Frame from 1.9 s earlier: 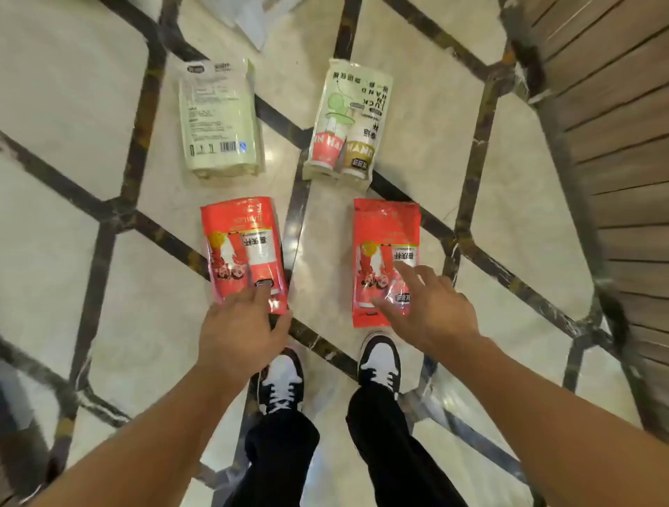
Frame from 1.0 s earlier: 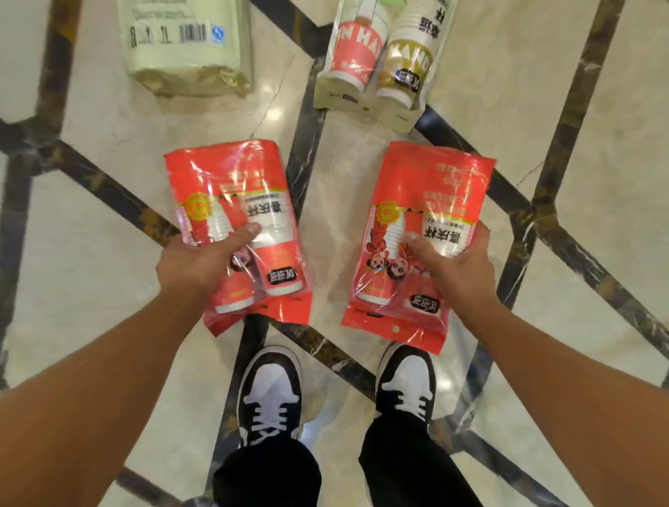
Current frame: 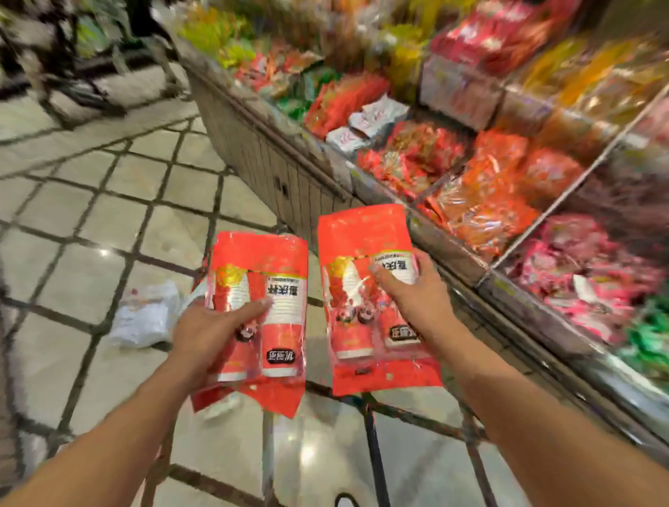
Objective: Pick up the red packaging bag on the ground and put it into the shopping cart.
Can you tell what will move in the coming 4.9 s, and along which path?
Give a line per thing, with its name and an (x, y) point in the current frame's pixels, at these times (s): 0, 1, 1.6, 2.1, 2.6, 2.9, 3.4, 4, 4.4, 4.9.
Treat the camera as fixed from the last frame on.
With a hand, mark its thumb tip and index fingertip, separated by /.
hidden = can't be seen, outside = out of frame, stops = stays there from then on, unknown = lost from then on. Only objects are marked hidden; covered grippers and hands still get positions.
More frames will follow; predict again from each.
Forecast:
red bag of paper cups: (254, 319) hidden hidden hidden hidden hidden hidden outside outside hidden
red bag of paper cups: (374, 298) hidden hidden hidden hidden hidden hidden outside outside hidden

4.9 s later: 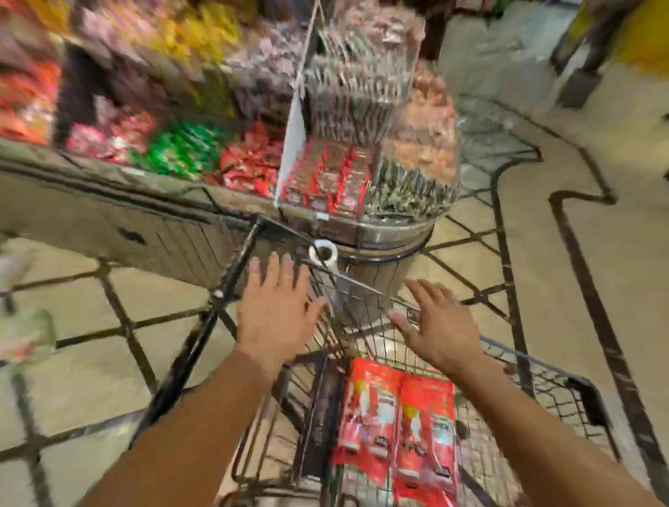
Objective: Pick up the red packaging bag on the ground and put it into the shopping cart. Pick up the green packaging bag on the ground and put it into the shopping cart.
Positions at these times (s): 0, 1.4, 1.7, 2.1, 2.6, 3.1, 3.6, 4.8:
pale green bag of paper cups: (25, 337) (25, 337) (25, 337) (25, 337) (25, 337) (25, 337) (27, 333) outside
right hand: (388, 309)/(407, 284) outside outside outside outside outside (11, 333)/(32, 321) outside

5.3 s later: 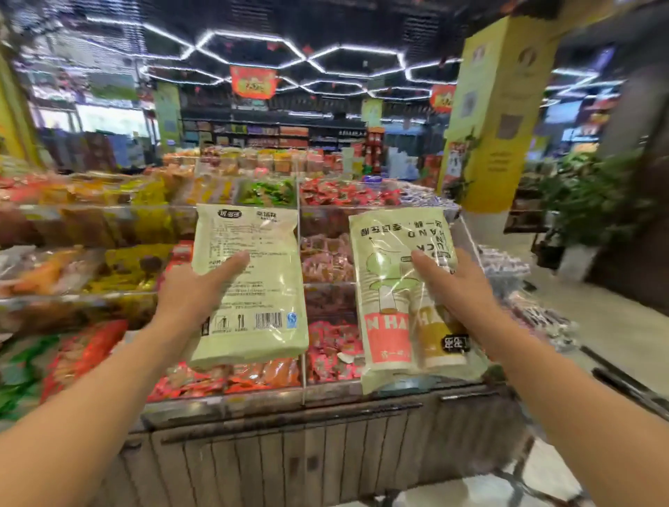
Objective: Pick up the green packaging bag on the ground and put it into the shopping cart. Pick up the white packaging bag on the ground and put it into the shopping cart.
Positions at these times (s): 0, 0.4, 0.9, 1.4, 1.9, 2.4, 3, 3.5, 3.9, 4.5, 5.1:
pale green bag of paper cups: (249, 284) (607, 292) outside outside outside outside outside outside outside outside hidden
pale green bag of paper cups: (412, 298) outside outside outside outside outside outside outside outside outside hidden
left hand: (252, 252)/(235, 271) (594, 255)/(554, 269) outside outside outside outside outside outside outside outside outside
right hand: (415, 253)/(420, 259) outside unknown

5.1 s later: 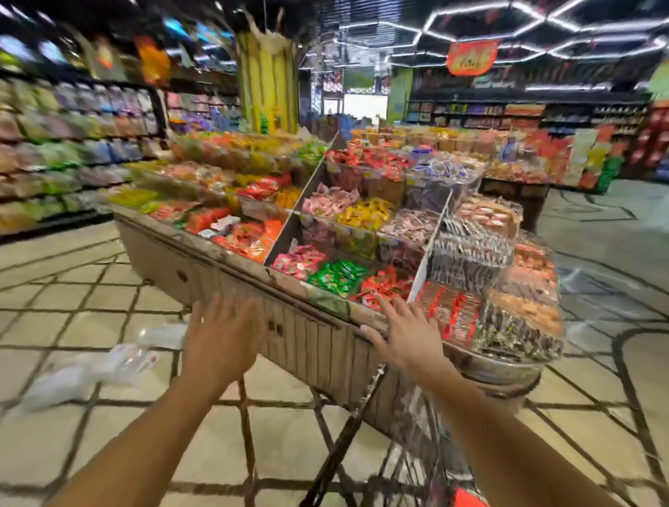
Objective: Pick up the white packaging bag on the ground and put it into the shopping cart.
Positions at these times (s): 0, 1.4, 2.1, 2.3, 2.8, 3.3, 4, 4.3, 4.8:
white tohome bag of plastic bowls: (57, 385) (57, 385) (57, 385) (57, 385) (57, 385) (57, 385) (59, 383) (50, 371) (52, 271)
left hand: (256, 345)/(246, 310) outside outside outside outside (16, 324)/(9, 326) (40, 378)/(26, 391) (29, 368)/(24, 374) (32, 264)/(24, 272)
right hand: (361, 323)/(378, 294) (8, 234)/(22, 217) outside/(3, 216) outside (11, 238)/(21, 233) (45, 320)/(59, 317) (55, 369)/(81, 373) (52, 356)/(73, 357) (55, 257)/(72, 262)

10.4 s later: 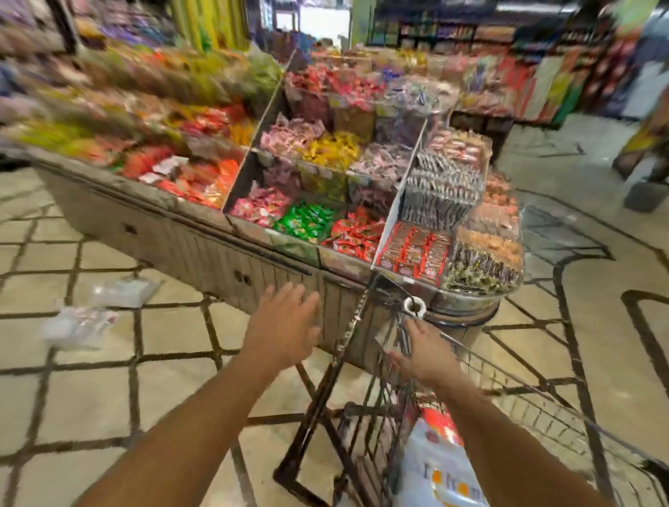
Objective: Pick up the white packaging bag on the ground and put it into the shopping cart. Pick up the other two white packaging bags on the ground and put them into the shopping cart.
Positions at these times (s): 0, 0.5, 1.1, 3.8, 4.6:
left hand: (321, 322)/(320, 288) outside outside (22, 267)/(23, 265) (47, 315)/(50, 332)
right hand: (383, 344)/(403, 314) (119, 291)/(148, 247) outside (36, 268)/(47, 265) (60, 308)/(81, 306)

